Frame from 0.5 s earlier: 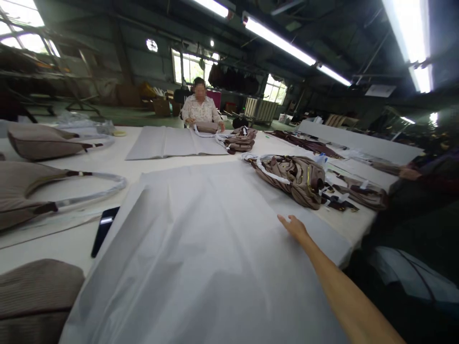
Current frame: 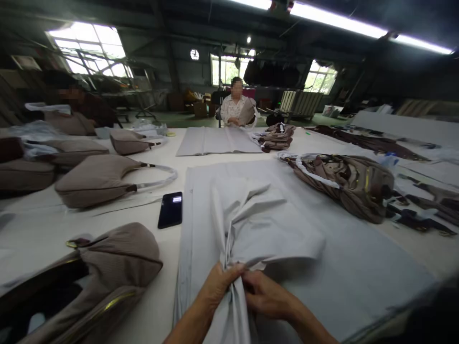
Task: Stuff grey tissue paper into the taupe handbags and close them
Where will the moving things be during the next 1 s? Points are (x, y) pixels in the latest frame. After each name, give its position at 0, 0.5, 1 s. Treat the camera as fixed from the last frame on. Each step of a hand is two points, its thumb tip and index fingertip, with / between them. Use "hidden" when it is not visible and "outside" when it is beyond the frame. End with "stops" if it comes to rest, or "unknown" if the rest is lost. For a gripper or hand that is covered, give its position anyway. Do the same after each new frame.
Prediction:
grey tissue paper sheet: (247, 244) (191, 249) (115, 257)
right hand: (249, 285)/(235, 277) (205, 242)/(198, 237) (237, 249)/(233, 241)

